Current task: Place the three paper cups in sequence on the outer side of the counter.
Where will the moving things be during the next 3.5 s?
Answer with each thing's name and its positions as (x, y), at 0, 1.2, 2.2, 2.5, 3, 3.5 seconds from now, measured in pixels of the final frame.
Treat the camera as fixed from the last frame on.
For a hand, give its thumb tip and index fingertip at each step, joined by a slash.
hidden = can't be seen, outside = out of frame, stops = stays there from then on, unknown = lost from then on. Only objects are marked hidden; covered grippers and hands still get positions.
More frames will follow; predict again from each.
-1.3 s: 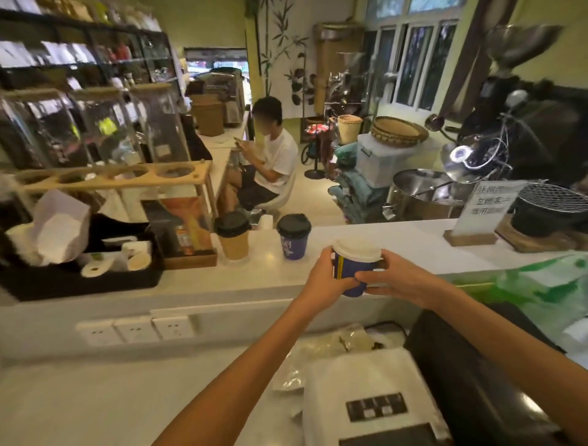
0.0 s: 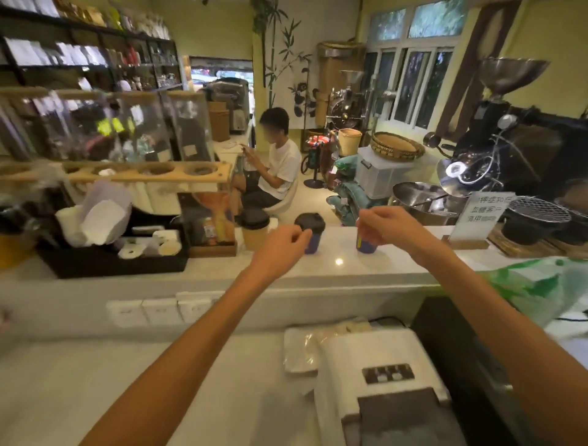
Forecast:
white floral paper cup with white lid: hidden outside (429, 228) (441, 223) (423, 225) (421, 225)
left hand: (308, 230)/(300, 252) outside (440, 253)/(412, 217) (447, 242)/(430, 221) (427, 241)/(419, 226) (419, 250)/(413, 226)
right hand: (361, 212)/(356, 228) outside (422, 236)/(422, 218) (433, 237)/(450, 211) (415, 241)/(428, 221) (412, 242)/(419, 232)

